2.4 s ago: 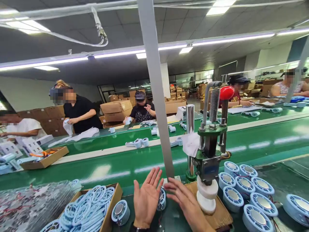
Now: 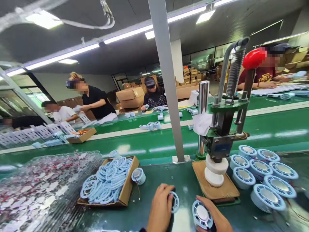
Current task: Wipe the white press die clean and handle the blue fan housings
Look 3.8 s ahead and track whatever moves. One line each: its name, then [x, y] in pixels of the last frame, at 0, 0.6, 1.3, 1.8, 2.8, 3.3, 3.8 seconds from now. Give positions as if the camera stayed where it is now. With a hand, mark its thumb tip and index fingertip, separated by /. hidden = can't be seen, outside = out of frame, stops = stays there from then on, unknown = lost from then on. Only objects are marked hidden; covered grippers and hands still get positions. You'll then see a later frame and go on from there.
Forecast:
blue fan housing: [202, 216] [201, 211] [201, 207] [189, 180] [210, 169] [212, 173] [212, 171]
blue ring grille cover: [173, 202] [189, 205] [201, 205] [188, 178] hidden hidden hidden
press lever with red knob: [249, 81] [249, 81] [249, 81] [249, 81] [241, 86] [239, 88] [239, 88]
blue fan housing: [114, 154] [114, 154] [114, 154] [114, 154] [114, 154] [114, 154] [136, 150]
left hand: [175, 194]/[178, 188] [194, 217]/[182, 185] [202, 213]/[196, 192] [194, 185]/[188, 172] [216, 172]/[207, 156] [187, 180]/[188, 168] [143, 140]/[141, 141]
right hand: [200, 225]/[195, 200] [199, 223]/[197, 193] [200, 217]/[201, 188] [223, 183]/[225, 155] unknown

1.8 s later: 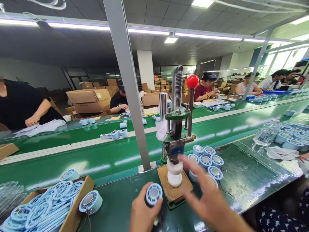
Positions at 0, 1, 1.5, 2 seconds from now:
blue fan housing: [154, 195] [174, 177] stops
press lever with red knob: [192, 99] [190, 103] stops
blue fan housing: [70, 175] [70, 175] [70, 175] [88, 174]
left hand: [159, 199]/[155, 186] [179, 179]/[172, 164] [153, 195]/[154, 181] [103, 158]/[100, 159]

